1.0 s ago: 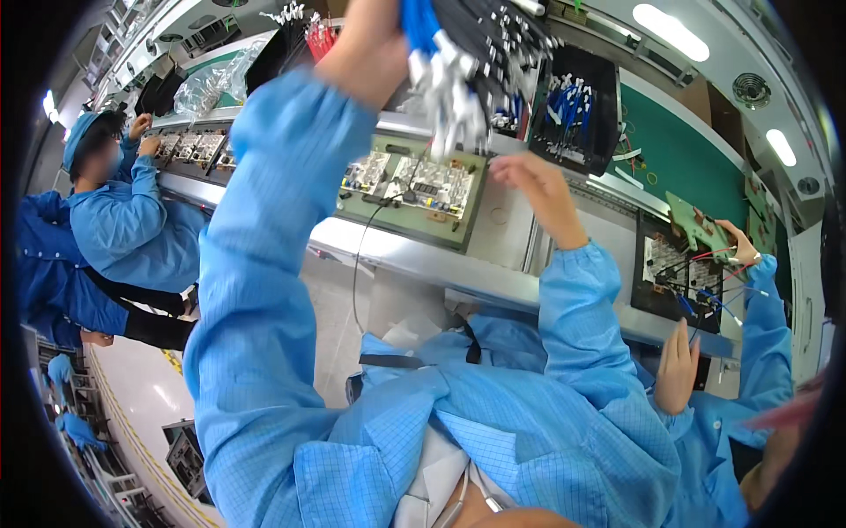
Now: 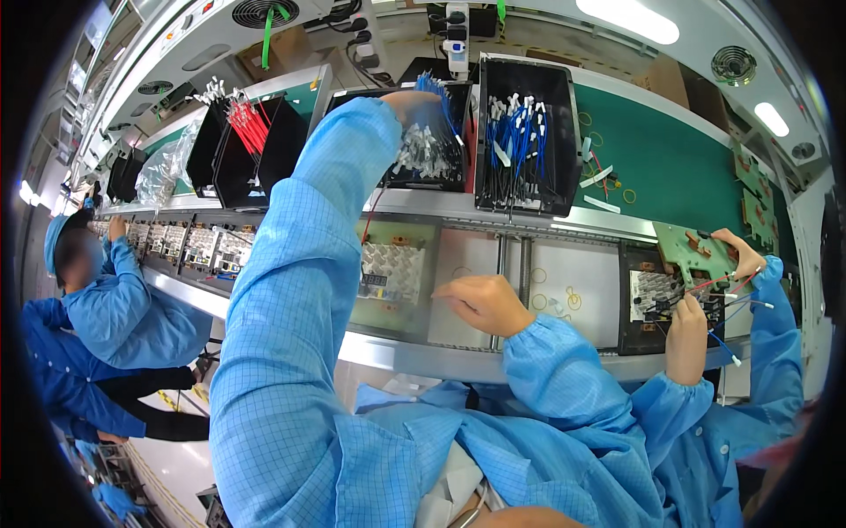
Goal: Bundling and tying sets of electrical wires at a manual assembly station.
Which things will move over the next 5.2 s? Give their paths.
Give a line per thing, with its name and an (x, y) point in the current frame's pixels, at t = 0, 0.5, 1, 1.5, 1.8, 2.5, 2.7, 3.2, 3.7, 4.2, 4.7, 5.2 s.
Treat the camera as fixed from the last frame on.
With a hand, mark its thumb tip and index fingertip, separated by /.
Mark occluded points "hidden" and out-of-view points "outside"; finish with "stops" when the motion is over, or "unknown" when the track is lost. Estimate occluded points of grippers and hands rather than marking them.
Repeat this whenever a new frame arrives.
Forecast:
blue and black wire bundle with white connectors: (427, 129) (397, 165) stops
brown wire bundle with white connectors: hidden hidden (334, 165) (334, 165) (334, 165) (334, 165) (336, 161) (295, 142) (298, 49) hidden (271, 461) (330, 396)
left hand: (436, 100)/(439, 106) (474, 37)/(482, 34) (383, 461)/(405, 400) (304, 460)/(324, 442) (312, 446)/(327, 427) (314, 424)/(328, 412) (325, 416)/(339, 404) (330, 411)/(345, 400) (327, 436)/(345, 420) (214, 435)/(202, 358) (352, 426)/(357, 413) (383, 398)/(379, 364)
right hand: (451, 301)/(440, 296) (492, 271)/(479, 265) outside (469, 85)/(467, 77) (513, 93)/(508, 86) (387, 125)/(365, 127) (389, 143)/(364, 143) (342, 125)/(343, 125) (360, 15)/(369, 11) (148, 235)/(202, 215) (344, 375)/(340, 345) (372, 379)/(367, 380)

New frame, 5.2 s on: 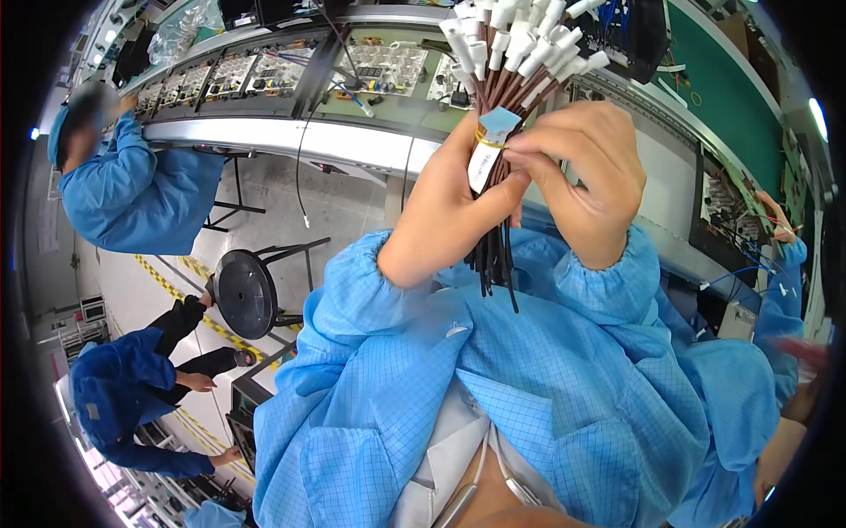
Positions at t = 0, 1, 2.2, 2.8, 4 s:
brown wire bundle with white connectors: (497, 139) (474, 110) (476, 120) (475, 141) (471, 161)
left hand: (528, 181)/(521, 139) (492, 153)/(486, 132) (503, 153)/(513, 145) (473, 192)/(486, 191) (454, 202)/(437, 175)
right hand: (520, 151)/(528, 141) (521, 149)/(533, 147) (525, 137)/(534, 159) (576, 84)/(585, 138) (571, 47)/(552, 67)

